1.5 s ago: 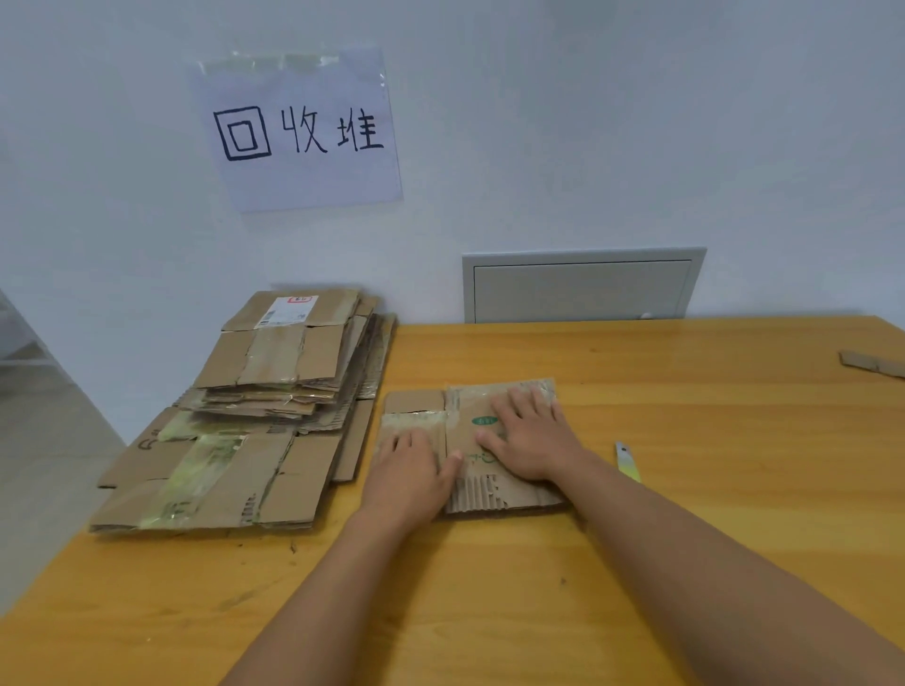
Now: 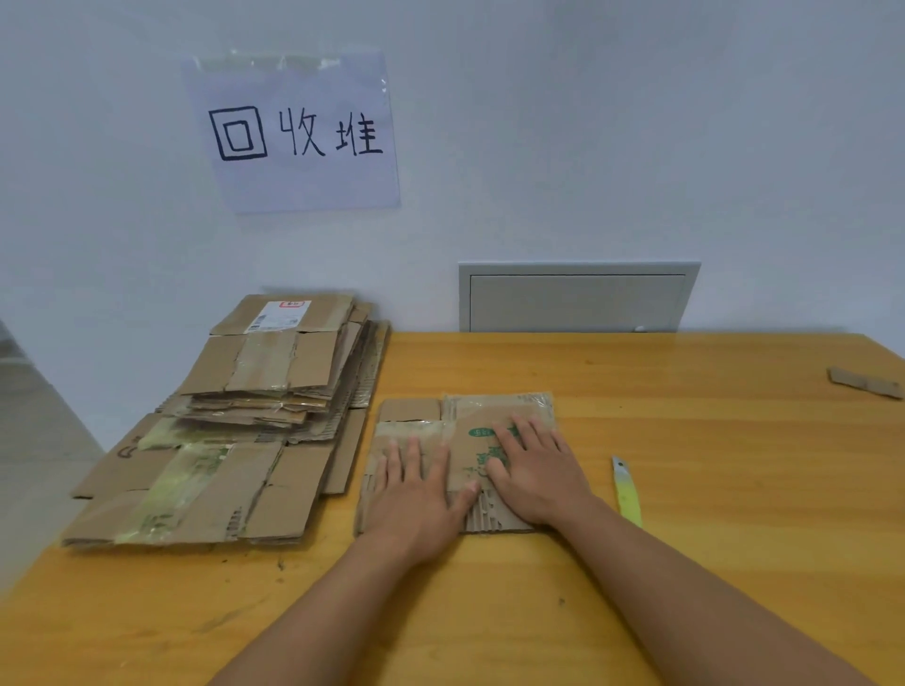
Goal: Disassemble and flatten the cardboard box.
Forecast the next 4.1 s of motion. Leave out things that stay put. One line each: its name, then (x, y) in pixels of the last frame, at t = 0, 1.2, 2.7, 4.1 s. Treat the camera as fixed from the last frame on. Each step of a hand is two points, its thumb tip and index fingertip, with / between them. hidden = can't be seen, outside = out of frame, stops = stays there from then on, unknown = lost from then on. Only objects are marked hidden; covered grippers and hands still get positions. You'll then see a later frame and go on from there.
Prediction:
flattened cardboard box with green print: (461, 464) (471, 488) (470, 473) (279, 338)
left hand: (473, 478)/(442, 437) (471, 500)/(451, 450) (421, 496)/(412, 437) (267, 348)/(264, 328)
right hand: (488, 455)/(496, 418) (482, 448)/(492, 415) (514, 518)/(536, 482) (298, 351)/(303, 323)

